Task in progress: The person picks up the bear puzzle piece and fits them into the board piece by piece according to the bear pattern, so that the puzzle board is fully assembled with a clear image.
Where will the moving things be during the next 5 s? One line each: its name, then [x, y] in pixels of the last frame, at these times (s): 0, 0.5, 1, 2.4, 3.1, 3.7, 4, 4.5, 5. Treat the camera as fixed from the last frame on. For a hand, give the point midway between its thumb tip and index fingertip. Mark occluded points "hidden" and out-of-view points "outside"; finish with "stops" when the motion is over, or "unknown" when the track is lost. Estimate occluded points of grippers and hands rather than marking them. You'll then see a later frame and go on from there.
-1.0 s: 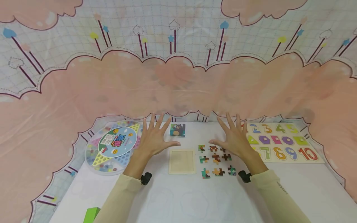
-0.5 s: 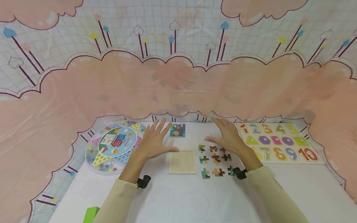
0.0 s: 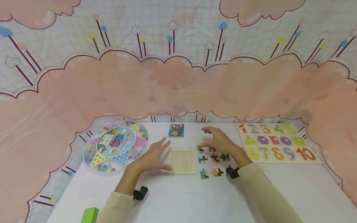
lime green corner puzzle piece: [200, 148] [200, 147] [199, 147] [180, 156] [174, 154] stops
left hand: [167, 154] [166, 161] stops
right hand: [197, 136] [194, 148] [195, 149] [178, 157] [172, 156] stops

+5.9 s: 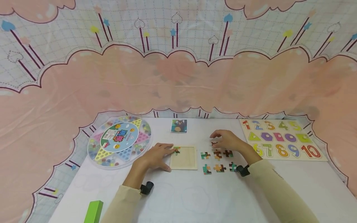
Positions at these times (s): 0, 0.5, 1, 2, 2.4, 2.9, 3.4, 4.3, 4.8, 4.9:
bear face puzzle piece: [214, 144] [215, 144] [215, 145] [214, 144] [211, 139] [194, 146] [183, 148] stops
right hand: [207, 142] [211, 144] [211, 145] [212, 146] [206, 140] [190, 146] [181, 148] [180, 152] stops

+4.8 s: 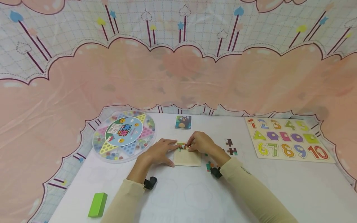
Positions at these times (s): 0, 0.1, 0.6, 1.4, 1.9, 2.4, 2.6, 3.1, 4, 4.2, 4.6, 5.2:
dark corner puzzle piece: [229, 142] [229, 142] [229, 142] [229, 142] [229, 142] [229, 142] [229, 142] [229, 142] [229, 142] [229, 142] [228, 142] [214, 141]
right hand: [184, 148] [184, 148] [184, 148] [195, 135] [215, 129] [223, 137] [223, 140] [223, 143] [223, 143] [223, 143] [222, 142] [209, 142]

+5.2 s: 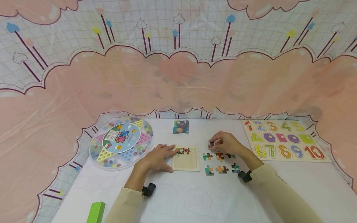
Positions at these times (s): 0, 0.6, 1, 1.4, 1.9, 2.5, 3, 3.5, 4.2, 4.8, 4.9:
dark corner puzzle piece: [211, 144] [197, 149] [193, 150] stops
right hand: [207, 145] [193, 150] [188, 151] [187, 154] [188, 154] [188, 153] [188, 153] [190, 152] [203, 152] [203, 158] [204, 158]

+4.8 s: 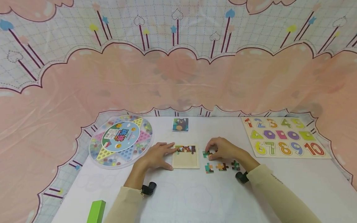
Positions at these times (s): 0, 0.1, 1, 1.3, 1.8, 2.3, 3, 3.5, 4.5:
teal edge puzzle piece: [206, 154] [207, 154] [206, 153] [204, 151] [195, 153] [181, 155] [178, 155] stops
right hand: [203, 156] [204, 156] [203, 154] [201, 152] [192, 153] [179, 155] [175, 156] stops

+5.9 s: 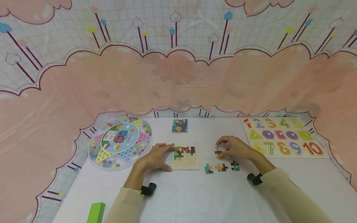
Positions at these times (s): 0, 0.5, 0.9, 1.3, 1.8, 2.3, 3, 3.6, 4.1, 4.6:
brown bear belly puzzle piece: [218, 154] [219, 154] [219, 155] [219, 154] [218, 153] [213, 153] [192, 155] [184, 156] stops
right hand: [213, 150] [213, 154] [213, 155] [213, 155] [212, 156] [206, 153] [188, 155] [180, 157] stops

